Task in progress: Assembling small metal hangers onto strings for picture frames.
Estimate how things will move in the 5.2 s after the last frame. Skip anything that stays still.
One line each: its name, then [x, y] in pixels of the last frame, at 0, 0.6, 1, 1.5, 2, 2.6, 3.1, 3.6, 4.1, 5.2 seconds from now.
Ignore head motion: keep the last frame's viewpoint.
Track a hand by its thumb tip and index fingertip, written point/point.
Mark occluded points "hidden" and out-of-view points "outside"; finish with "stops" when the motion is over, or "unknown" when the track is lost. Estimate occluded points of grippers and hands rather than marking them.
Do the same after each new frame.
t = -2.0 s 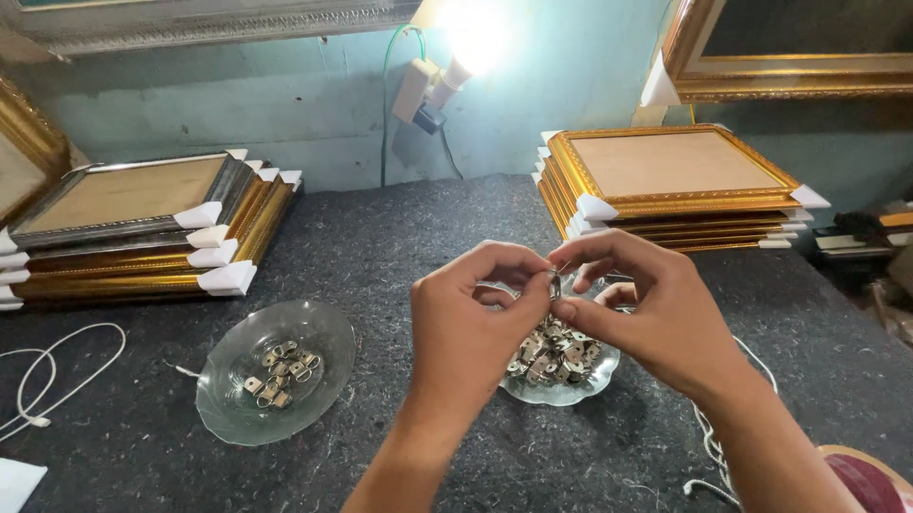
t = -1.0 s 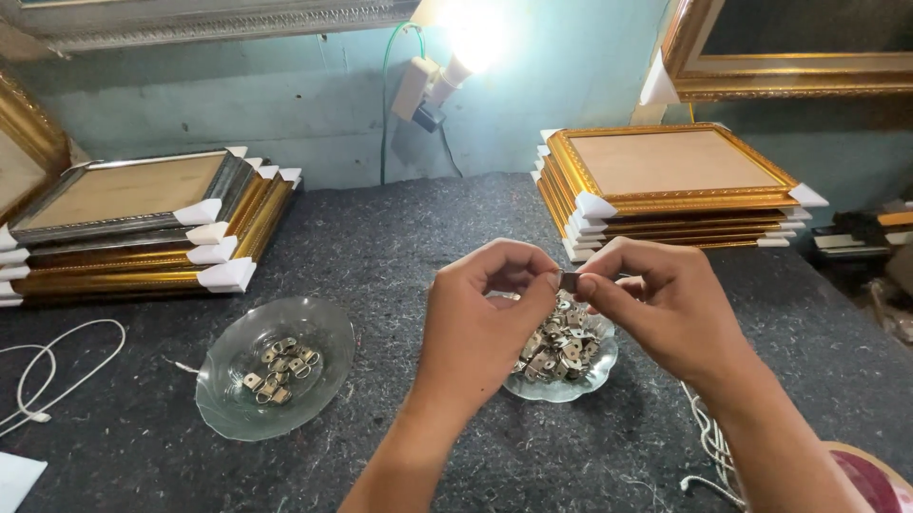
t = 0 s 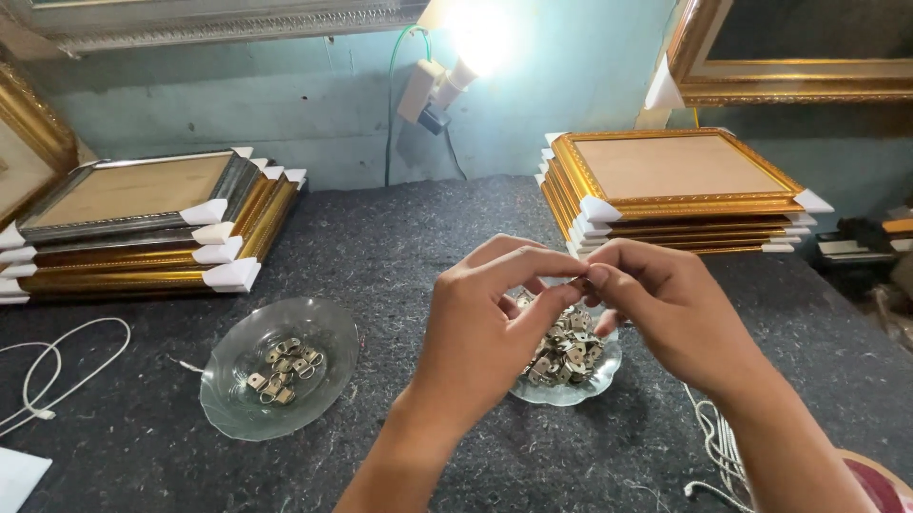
small metal D-ring hanger: [579, 282] [562, 287] [560, 272] [567, 278] [548, 269] [552, 279] [555, 258] [561, 253] [562, 257] [574, 267]
left hand: [575, 289]/[589, 275] [553, 289]/[559, 286] [549, 278]/[552, 273] [569, 291]/[558, 275] [548, 267]/[530, 257] [539, 267]/[560, 278] [553, 268]/[565, 240] [550, 258]/[555, 251] [552, 268]/[558, 252] [562, 271]/[576, 260]
right hand: [588, 270]/[582, 299] [570, 264]/[573, 298] [571, 269]/[553, 276] [568, 289]/[560, 288] [547, 291]/[558, 278] [557, 286]/[557, 281] [572, 267]/[570, 260] [574, 269]/[571, 258] [567, 274]/[558, 266] [583, 268]/[579, 276]

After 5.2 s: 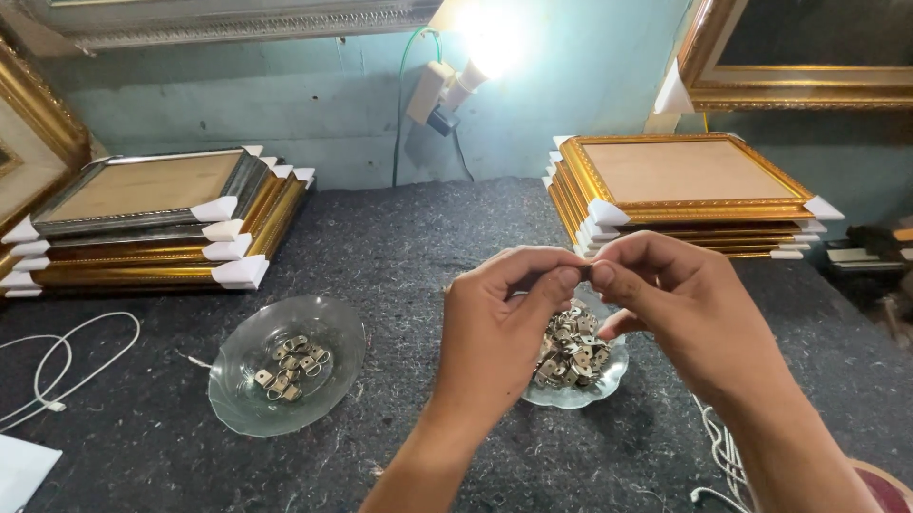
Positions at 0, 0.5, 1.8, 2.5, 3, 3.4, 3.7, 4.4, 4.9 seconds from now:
small metal D-ring hanger: [585, 271] [569, 266] [574, 275] [580, 278] [579, 275] [545, 261] [559, 265] [573, 270] [569, 273]
left hand: [574, 274]/[588, 264] [554, 263]/[567, 257] [563, 270]/[575, 268] [565, 284]/[584, 279] [567, 282]/[579, 274] [533, 265]/[545, 278] [545, 265]/[556, 273] [572, 281]/[568, 260] [561, 284]/[572, 290]
right hand: [594, 272]/[589, 279] [589, 259]/[570, 274] [585, 284]/[616, 321] [591, 284]/[620, 317] [588, 277]/[607, 310] [612, 270]/[582, 267] [609, 254]/[589, 259] [586, 272]/[578, 255] [578, 277]/[581, 272]

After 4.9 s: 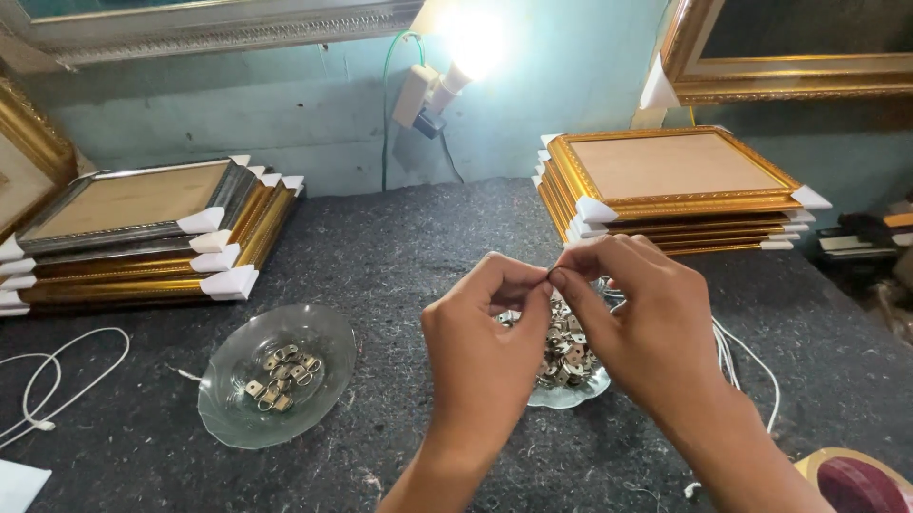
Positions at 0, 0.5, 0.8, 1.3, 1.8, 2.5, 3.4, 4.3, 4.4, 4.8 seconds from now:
left hand: [543, 284]/[553, 291] [540, 286]/[537, 280] [541, 285]/[533, 278] [541, 276]/[539, 264] [540, 265]/[544, 253] [549, 279]/[555, 270] [541, 288]/[547, 282] [547, 280]/[555, 273] stops
right hand: [560, 277]/[563, 272] [558, 274]/[551, 263] [599, 238]/[572, 222] [556, 268]/[548, 269] [555, 275]/[563, 264] [563, 280]/[571, 276] [566, 319]/[580, 274] [571, 271]/[566, 269] stops

